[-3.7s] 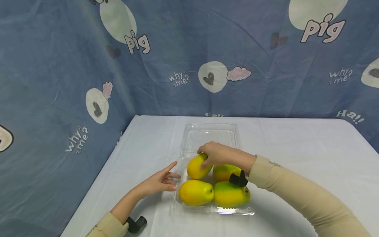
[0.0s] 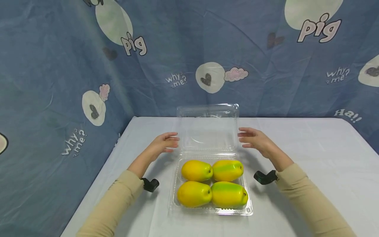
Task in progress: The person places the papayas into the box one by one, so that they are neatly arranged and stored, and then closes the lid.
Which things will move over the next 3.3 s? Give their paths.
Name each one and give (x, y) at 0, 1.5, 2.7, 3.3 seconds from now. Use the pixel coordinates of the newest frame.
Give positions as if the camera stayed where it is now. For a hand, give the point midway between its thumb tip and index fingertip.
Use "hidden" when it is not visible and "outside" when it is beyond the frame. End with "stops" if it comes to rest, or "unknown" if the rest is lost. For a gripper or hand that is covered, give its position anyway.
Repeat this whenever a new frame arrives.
clear plastic clamshell box lid: (208, 128) (207, 153) (209, 183) hidden
left hand: (172, 137) (161, 155) (166, 188) unknown
right hand: (233, 134) (244, 155) (240, 194) unknown

